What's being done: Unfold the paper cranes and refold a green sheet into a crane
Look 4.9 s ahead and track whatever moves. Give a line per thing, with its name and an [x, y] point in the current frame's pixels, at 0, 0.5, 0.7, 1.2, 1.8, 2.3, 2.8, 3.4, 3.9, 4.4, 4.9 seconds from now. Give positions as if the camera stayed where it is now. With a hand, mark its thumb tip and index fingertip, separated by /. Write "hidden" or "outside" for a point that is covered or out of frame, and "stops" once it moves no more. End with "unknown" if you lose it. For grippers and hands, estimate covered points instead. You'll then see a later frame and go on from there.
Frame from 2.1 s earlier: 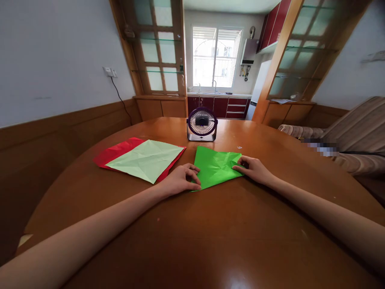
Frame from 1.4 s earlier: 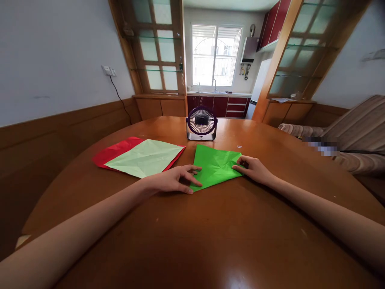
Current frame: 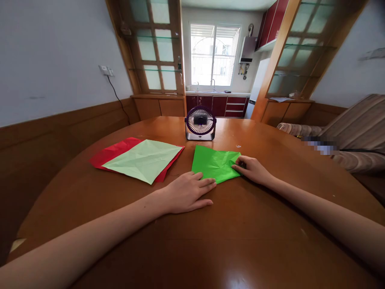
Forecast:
left hand: [214, 204]/[219, 185] [225, 210]/[222, 187] [229, 208]/[224, 184] [231, 206]/[223, 185] [204, 200]/[203, 195] [188, 199]/[188, 203] [193, 201]/[198, 200] [213, 193]/[217, 190] [224, 189]/[225, 186] [198, 196]/[198, 199] [191, 191]/[187, 199]

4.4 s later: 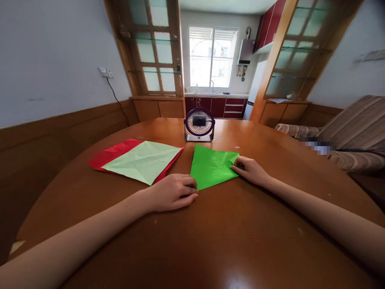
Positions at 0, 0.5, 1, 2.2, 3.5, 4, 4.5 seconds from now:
bright green paper sheet: [211, 166] [211, 166] [211, 168] [207, 174] [207, 194] [208, 195] [205, 194]
left hand: [196, 196]/[197, 200] [190, 191]/[186, 200] [197, 162]/[201, 154] [194, 181]/[181, 182] [203, 193]/[209, 187] [205, 197]/[210, 178] [202, 190]/[204, 175]
right hand: [231, 166]/[236, 169] [232, 167]/[236, 169] [235, 164]/[233, 160] [227, 181]/[217, 170] [214, 167]/[217, 170] [216, 170]/[222, 166] [225, 171]/[224, 170]

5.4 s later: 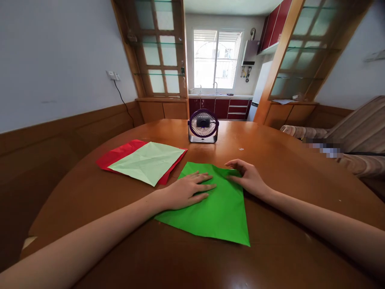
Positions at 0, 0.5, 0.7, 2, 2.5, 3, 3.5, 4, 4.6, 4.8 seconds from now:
bright green paper sheet: [209, 199] [208, 202] [208, 203] [205, 206] stops
left hand: [208, 197]/[217, 188] [207, 191]/[205, 176] [206, 188]/[202, 171] [202, 183]/[208, 174] [202, 184]/[208, 176] [200, 183]/[207, 176] [195, 182]/[205, 175] [196, 182]/[205, 176] [203, 182]/[202, 168] [203, 181]/[199, 166]
right hand: [227, 177]/[226, 168] [232, 184]/[221, 186] [233, 183]/[221, 184] [231, 205]/[213, 198] [232, 210]/[213, 201] [230, 213]/[212, 205] stops

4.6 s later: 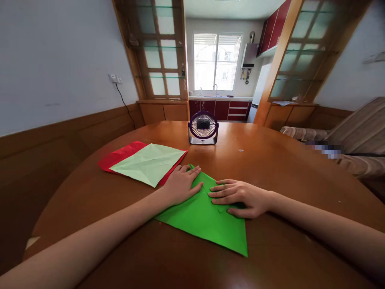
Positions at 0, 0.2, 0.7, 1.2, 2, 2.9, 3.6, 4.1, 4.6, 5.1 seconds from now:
left hand: [202, 183]/[202, 169] [202, 182]/[199, 167] [202, 182]/[196, 165] [200, 179]/[192, 159] [207, 188]/[216, 178] [207, 188]/[215, 178] unknown
right hand: [230, 214]/[210, 204] [230, 215]/[210, 204] [230, 216]/[210, 204] [231, 216]/[211, 205] [235, 216]/[215, 206] [237, 211]/[218, 205] [236, 206]/[222, 205] [236, 209]/[222, 208] [236, 210]/[222, 210] [232, 193]/[219, 187]

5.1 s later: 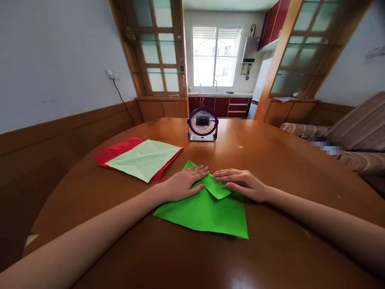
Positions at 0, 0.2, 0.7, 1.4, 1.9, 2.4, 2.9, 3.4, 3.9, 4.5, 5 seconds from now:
bright green paper sheet: [205, 202] [206, 203] [205, 203] [206, 203] [206, 204] [205, 204] [207, 206] [223, 207] [230, 205] stops
left hand: [205, 188]/[211, 173] [205, 188]/[211, 173] [206, 189]/[213, 174] [204, 177]/[207, 171] [198, 170]/[202, 167] [192, 167]/[192, 162] [190, 169]/[188, 166] [206, 185]/[211, 176] [208, 179]/[214, 179] [194, 181]/[204, 184] [179, 186]/[191, 188]
right hand: [228, 188]/[215, 182] [223, 192]/[212, 182] [225, 195]/[216, 188] [226, 195]/[217, 188] [226, 195]/[217, 188] [226, 195]/[217, 188] [228, 192]/[219, 188] [234, 187]/[223, 183] [233, 180]/[220, 178] stops

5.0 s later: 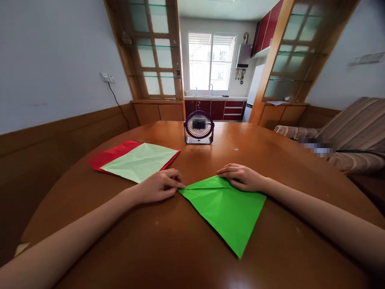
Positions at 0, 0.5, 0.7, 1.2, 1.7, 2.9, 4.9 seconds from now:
bright green paper sheet: [226, 206] [226, 205] [225, 204] [224, 191] [218, 181] [210, 172] [209, 169]
left hand: [176, 189]/[188, 190] [172, 185]/[178, 192] [185, 192]/[197, 188] [196, 183]/[202, 176] [194, 179]/[192, 172] [196, 188]/[200, 188] [198, 188]/[191, 195]
right hand: [229, 181]/[217, 179] [230, 192]/[216, 176] [229, 188]/[217, 175] [222, 155]/[220, 155] [212, 180]/[207, 171] [239, 210]/[218, 181] unknown

